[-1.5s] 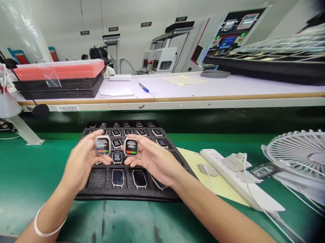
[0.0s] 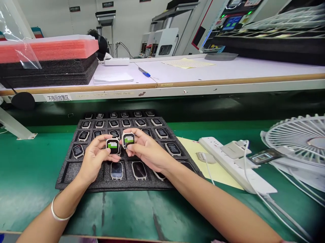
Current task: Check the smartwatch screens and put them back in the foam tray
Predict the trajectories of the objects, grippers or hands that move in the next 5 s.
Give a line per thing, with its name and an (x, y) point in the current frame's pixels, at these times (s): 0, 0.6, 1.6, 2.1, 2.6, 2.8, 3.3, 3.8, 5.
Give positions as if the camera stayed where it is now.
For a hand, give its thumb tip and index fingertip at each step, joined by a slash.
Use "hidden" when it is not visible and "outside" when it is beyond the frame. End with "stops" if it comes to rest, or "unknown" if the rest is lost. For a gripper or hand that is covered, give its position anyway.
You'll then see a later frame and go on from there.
silver square smartwatch: (113, 146) (112, 144) (111, 140) (95, 79) (86, 38) (83, 16) (83, 2) (104, 97) (108, 149)
silver square smartwatch: (128, 140) (127, 140) (124, 139) (122, 76) (130, 17) hidden hidden (138, 88) (121, 147)
left hand: (113, 148)/(110, 138) (114, 149)/(111, 134) (114, 146)/(110, 128) (97, 92)/(92, 54) (101, 60)/outside (110, 39)/outside unknown
right hand: (127, 148)/(124, 134) (128, 149)/(124, 133) (127, 134)/(121, 130) (130, 60)/(118, 56) (136, 16)/outside unknown

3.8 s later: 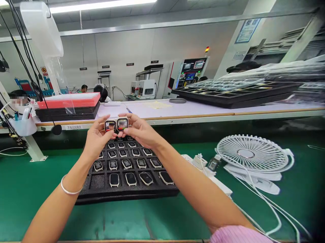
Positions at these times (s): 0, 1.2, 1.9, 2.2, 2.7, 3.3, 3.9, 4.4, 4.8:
silver square smartwatch: (110, 126) (110, 160) stops
silver square smartwatch: (122, 124) (118, 153) stops
left hand: (116, 131)/(109, 116) (114, 161)/(110, 154) (112, 161)/(110, 156) (111, 160)/(110, 156) (112, 160)/(110, 155) (111, 159)/(111, 156) stops
right hand: (122, 132)/(119, 116) (119, 162)/(116, 153) (120, 162)/(117, 154) (120, 162)/(117, 154) (120, 158)/(118, 154) stops

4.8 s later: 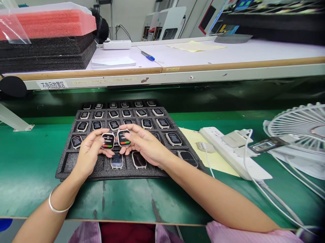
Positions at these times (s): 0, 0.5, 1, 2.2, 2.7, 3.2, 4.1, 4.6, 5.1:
silver square smartwatch: (108, 140) (109, 142) (102, 139) (72, 163) stops
silver square smartwatch: (124, 138) (126, 140) (119, 139) hidden (78, 180) (78, 180) hidden hidden hidden
silver square smartwatch: (117, 160) (117, 160) (117, 160) (120, 159) (125, 161) (110, 130) (108, 142) stops
silver square smartwatch: (139, 160) (139, 160) (139, 160) (138, 163) hidden hidden (124, 141) stops
left hand: (106, 137)/(108, 131) (109, 138)/(109, 133) (107, 147)/(101, 127) (125, 164)/(112, 156) (125, 164)/(123, 158) (121, 136)/(115, 128) (114, 146)/(112, 132) stops
right hand: (121, 135)/(119, 129) (120, 138)/(121, 134) (120, 149)/(118, 127) (137, 162)/(145, 158) unknown

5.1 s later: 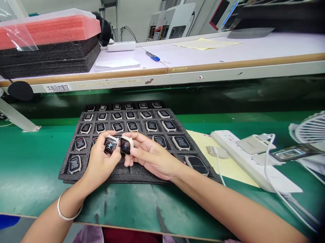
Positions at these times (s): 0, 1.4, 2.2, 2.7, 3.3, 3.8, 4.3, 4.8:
silver square smartwatch: (111, 144) (111, 146) (111, 145) (109, 144) (117, 141) stops
silver square smartwatch: (126, 145) (128, 147) (129, 147) (130, 145) (134, 136) (134, 139) stops
left hand: (118, 147)/(116, 134) (119, 147)/(116, 135) (122, 145)/(117, 135) (119, 144)/(114, 135) (116, 135)/(115, 128) (120, 141)/(118, 131) (120, 144)/(118, 134) (119, 145)/(117, 135)
right hand: (130, 150)/(123, 137) (133, 152)/(124, 137) (134, 152)/(124, 138) (136, 148)/(125, 134) (137, 135)/(132, 126) (133, 142)/(130, 131) (132, 142)/(129, 131) (132, 147)/(129, 132)

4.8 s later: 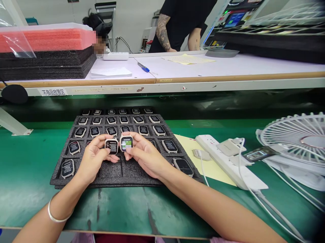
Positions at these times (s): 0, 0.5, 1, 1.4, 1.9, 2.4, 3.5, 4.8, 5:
silver square smartwatch: (112, 146) (112, 146) (111, 146) (105, 146) (104, 146) (104, 146) (92, 142) (78, 176) (80, 178)
silver square smartwatch: (126, 143) (127, 143) (126, 144) (125, 144) (124, 145) (124, 146) (122, 149) stops
left hand: (112, 149)/(111, 138) (113, 152)/(112, 138) (114, 150)/(111, 138) (115, 150)/(108, 138) (112, 148)/(109, 138) (113, 149)/(109, 138) (101, 143)/(96, 132) (84, 176)/(84, 160) (86, 179)/(87, 164)
right hand: (125, 150)/(122, 136) (125, 153)/(123, 136) (124, 155)/(121, 137) (125, 156)/(121, 137) (124, 156)/(120, 138) (124, 157)/(119, 138) (123, 159)/(117, 142) stops

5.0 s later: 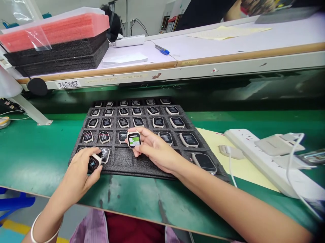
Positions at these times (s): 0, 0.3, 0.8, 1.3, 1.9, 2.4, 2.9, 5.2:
silver square smartwatch: (93, 163) (99, 163) (89, 158) (119, 132) (117, 135) (120, 136) (123, 139) hidden
silver square smartwatch: (134, 140) (134, 140) (134, 140) (139, 133) (137, 134) (138, 134) (139, 136) hidden
left hand: (98, 164)/(99, 151) (102, 165)/(104, 152) (96, 160)/(93, 147) (123, 136)/(117, 121) (120, 138)/(117, 124) (122, 136)/(119, 126) (120, 138)/(122, 130) unknown
right hand: (135, 148)/(129, 132) (135, 149)/(129, 133) (135, 149)/(129, 133) (137, 140)/(134, 125) (136, 141)/(133, 126) (135, 141)/(133, 127) (135, 135)/(134, 128) unknown

